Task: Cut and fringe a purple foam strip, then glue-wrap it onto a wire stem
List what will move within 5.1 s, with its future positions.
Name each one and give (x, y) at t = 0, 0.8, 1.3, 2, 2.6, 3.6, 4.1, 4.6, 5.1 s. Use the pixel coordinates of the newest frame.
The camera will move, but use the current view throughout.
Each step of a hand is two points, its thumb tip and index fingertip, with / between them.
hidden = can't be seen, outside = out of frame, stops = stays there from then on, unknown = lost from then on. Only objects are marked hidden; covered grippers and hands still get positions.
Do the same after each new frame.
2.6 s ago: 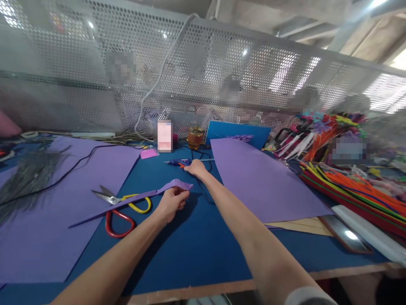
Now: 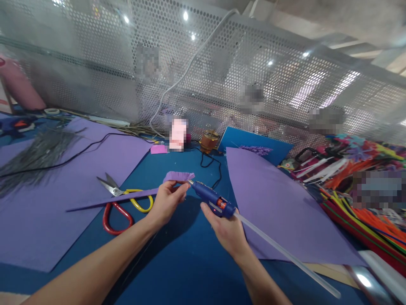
blue hot glue gun: (214, 199) (212, 200) (214, 200) (209, 201) (213, 200) (212, 200) (217, 196) (220, 195) (223, 185)
thin wire stem: hidden (147, 245) (147, 247) (148, 245) (148, 244) (151, 241) (151, 240) stops
right hand: (204, 203)/(213, 215) (202, 206)/(206, 215) (206, 204)/(207, 213) (201, 206)/(204, 215) (205, 204)/(209, 215) (204, 204)/(209, 214) (204, 202)/(205, 212) (206, 200)/(206, 207) (214, 190)/(210, 194)

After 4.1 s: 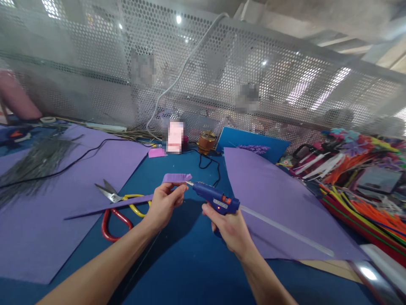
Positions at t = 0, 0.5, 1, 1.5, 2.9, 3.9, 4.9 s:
long fringed purple foam strip: (143, 198) (144, 198) (142, 200) (136, 203) (154, 200) stops
blue hot glue gun: (216, 198) (219, 197) (221, 187) (194, 173) stops
left hand: (188, 185)/(186, 185) (189, 186)/(187, 187) (186, 185)/(183, 185) (187, 184)/(184, 183) (212, 208)/(207, 207) (211, 213)/(207, 212) (211, 207)/(204, 205)
right hand: (203, 204)/(205, 215) (205, 203)/(206, 209) (213, 192)/(210, 196) (187, 170)/(189, 177) (210, 201)/(207, 196) (209, 207)/(209, 204) (208, 201)/(209, 201)

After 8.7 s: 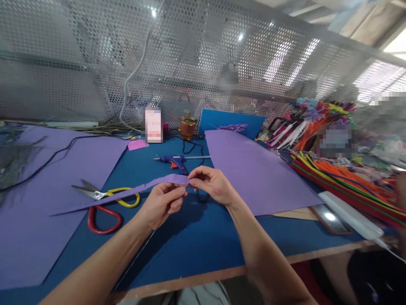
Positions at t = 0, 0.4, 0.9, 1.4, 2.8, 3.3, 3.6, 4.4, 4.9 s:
right hand: (188, 182)/(189, 180) (187, 183)/(189, 181) (188, 182)/(189, 184) (187, 182)/(189, 180) (190, 177)/(184, 170) (186, 180)/(188, 182) (186, 180)/(189, 183) (188, 181)/(185, 178) (186, 178)/(188, 179)

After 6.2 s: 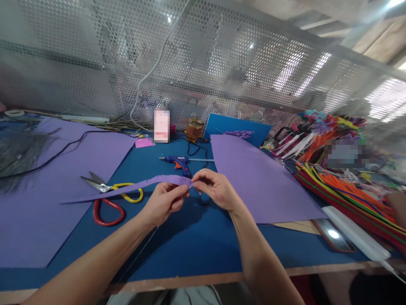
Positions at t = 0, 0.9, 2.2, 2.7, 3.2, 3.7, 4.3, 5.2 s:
long fringed purple foam strip: (138, 186) (137, 189) (135, 186) (135, 192) (134, 192) (110, 193) (109, 186) (114, 185)
blue hot glue gun: (180, 161) (180, 161) (180, 161) (180, 161) (180, 161) (176, 162) (203, 157) (187, 181)
thin wire stem: (154, 231) (159, 229) (164, 224) (162, 225) (163, 225) (152, 209) (150, 208) (154, 212)
left hand: (191, 186)/(188, 195) (190, 184)/(187, 190) (194, 183)/(189, 180) (185, 186)/(183, 181) (186, 187)/(185, 183) (161, 170)/(160, 165) (161, 164)/(159, 163) (168, 166)/(166, 166)
right hand: (192, 183)/(192, 184) (189, 175)/(190, 179) (190, 165)/(190, 173) (195, 164)/(185, 168) (195, 163)/(190, 165) (178, 171)/(179, 170) (191, 168)/(188, 167) (178, 187)/(185, 194)

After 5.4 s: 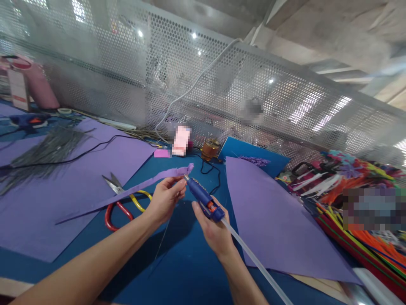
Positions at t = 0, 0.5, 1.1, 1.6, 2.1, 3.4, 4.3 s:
long fringed purple foam strip: (136, 188) (136, 188) (136, 188) (136, 188) (136, 187) (137, 189) (149, 199)
blue hot glue gun: (205, 199) (206, 199) (205, 200) (203, 201) (204, 201) (192, 185) (194, 182)
thin wire stem: (167, 225) (168, 224) (167, 224) (165, 224) (165, 225) (165, 226) (162, 242)
left hand: (189, 180)/(185, 178) (188, 181)/(186, 178) (187, 180)/(185, 179) (184, 182)/(184, 181) (184, 182)/(184, 181) (187, 184)/(184, 182) (200, 197)/(199, 205)
right hand: (195, 203)/(199, 211) (196, 203)/(199, 211) (198, 203)/(201, 212) (199, 203)/(200, 207) (198, 203)/(199, 204) (191, 178)/(196, 184) (208, 197)/(203, 193)

